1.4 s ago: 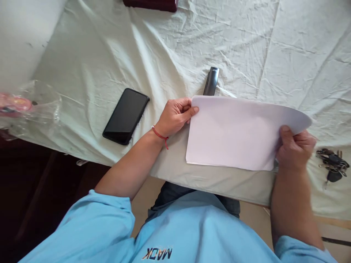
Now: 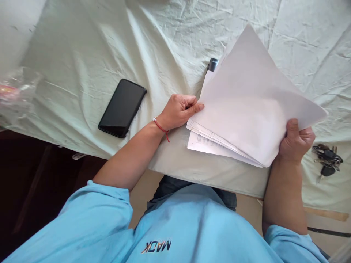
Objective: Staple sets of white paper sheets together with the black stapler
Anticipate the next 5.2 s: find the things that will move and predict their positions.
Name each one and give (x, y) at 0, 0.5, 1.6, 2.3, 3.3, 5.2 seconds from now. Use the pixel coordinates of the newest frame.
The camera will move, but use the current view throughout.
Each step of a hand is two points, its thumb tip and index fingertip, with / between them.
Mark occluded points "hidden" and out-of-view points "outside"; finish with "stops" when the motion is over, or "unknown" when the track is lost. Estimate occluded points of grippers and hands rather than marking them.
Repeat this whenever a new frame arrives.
stack of white paper sheets: (251, 104) (249, 110) (246, 114) (244, 116) (236, 132) (259, 105)
left hand: (210, 107)/(186, 113) (205, 95)/(196, 102) (201, 105)/(196, 96) (202, 103)/(201, 86) (196, 108)/(184, 120) (200, 109)/(198, 98)
right hand: (294, 118)/(287, 119) (291, 119)/(287, 119) (283, 121)/(283, 121) (282, 121)/(282, 125) (276, 123)/(277, 129) (269, 134)/(285, 124)

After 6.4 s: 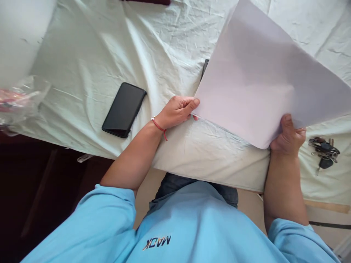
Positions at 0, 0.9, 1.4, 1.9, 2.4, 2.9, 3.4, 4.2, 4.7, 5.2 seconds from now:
stack of white paper sheets: (262, 79) (263, 82) (262, 86) (261, 84) (254, 95) (248, 101) (230, 123) (231, 136) (233, 135) (236, 134)
left hand: (204, 100)/(188, 113) (202, 112)/(199, 92) (204, 118)/(204, 100) (202, 116)/(202, 107) (200, 116)/(195, 118) (204, 114)/(199, 83) (202, 105)/(201, 101) (201, 110)/(201, 110) (195, 103)/(195, 105) (193, 100)/(193, 95)
right hand: (285, 116)/(286, 112) (285, 114)/(286, 112) (285, 114)/(286, 112) (286, 115)/(285, 113) (284, 114)/(284, 112) (278, 117)/(280, 117) unknown

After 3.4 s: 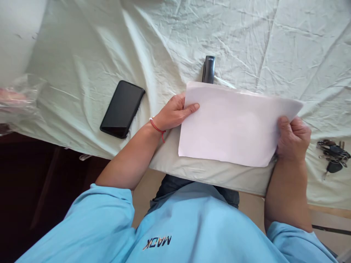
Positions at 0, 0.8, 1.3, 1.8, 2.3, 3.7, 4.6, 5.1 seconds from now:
stack of white paper sheets: (233, 125) (234, 137) (236, 136) (239, 135) (240, 131) (247, 125) (248, 112) (247, 108)
left hand: (204, 106)/(203, 100) (202, 110)/(203, 109) (196, 103)/(196, 104) (195, 99)/(194, 93) (201, 85)/(200, 82) (195, 72)/(201, 69) (202, 100)/(199, 105) (202, 95)/(183, 109)

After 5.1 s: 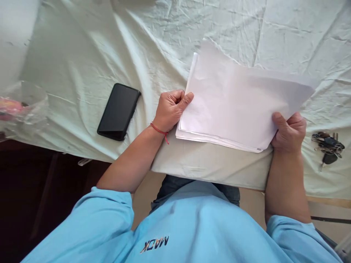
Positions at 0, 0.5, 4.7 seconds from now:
stack of white paper sheets: (241, 104) (246, 101) (238, 82)
left hand: (196, 93)/(179, 108) (198, 92)/(184, 106) (182, 83)/(183, 87)
right hand: (275, 114)/(278, 108) (282, 111)/(286, 104) (262, 111)/(267, 103)

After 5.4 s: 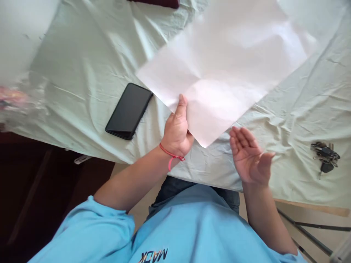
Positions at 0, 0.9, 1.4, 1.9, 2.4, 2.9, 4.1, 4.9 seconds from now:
stack of white paper sheets: (226, 64) (237, 132) (243, 156) (243, 122) (239, 129) (241, 135) (244, 133) (257, 126)
left hand: (185, 89)/(194, 94) (190, 118)/(185, 106) (213, 133)/(213, 96) (199, 112)/(194, 100) (203, 101)/(199, 101) (198, 103)/(198, 103) (216, 92)/(212, 88) (216, 115)/(210, 115)
right hand: (271, 149)/(242, 129) (263, 166)/(264, 168) unknown

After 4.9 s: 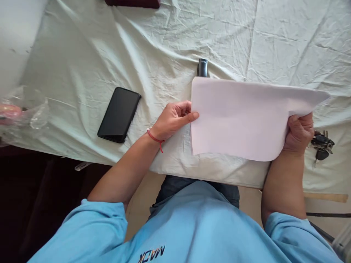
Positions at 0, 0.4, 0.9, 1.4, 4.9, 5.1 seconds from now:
stack of white paper sheets: (246, 119) (241, 109) (246, 101) (246, 95) (254, 110) (247, 73)
left hand: (201, 112)/(198, 112) (203, 101)/(188, 111) (204, 104)/(188, 112) (204, 107)/(186, 114) (197, 109)/(193, 106) (197, 111)/(188, 113)
right hand: (289, 118)/(292, 111) (274, 111)/(281, 112) (284, 108)/(286, 108) (288, 106)/(287, 106) (292, 118)/(295, 121) (279, 120)/(287, 110)

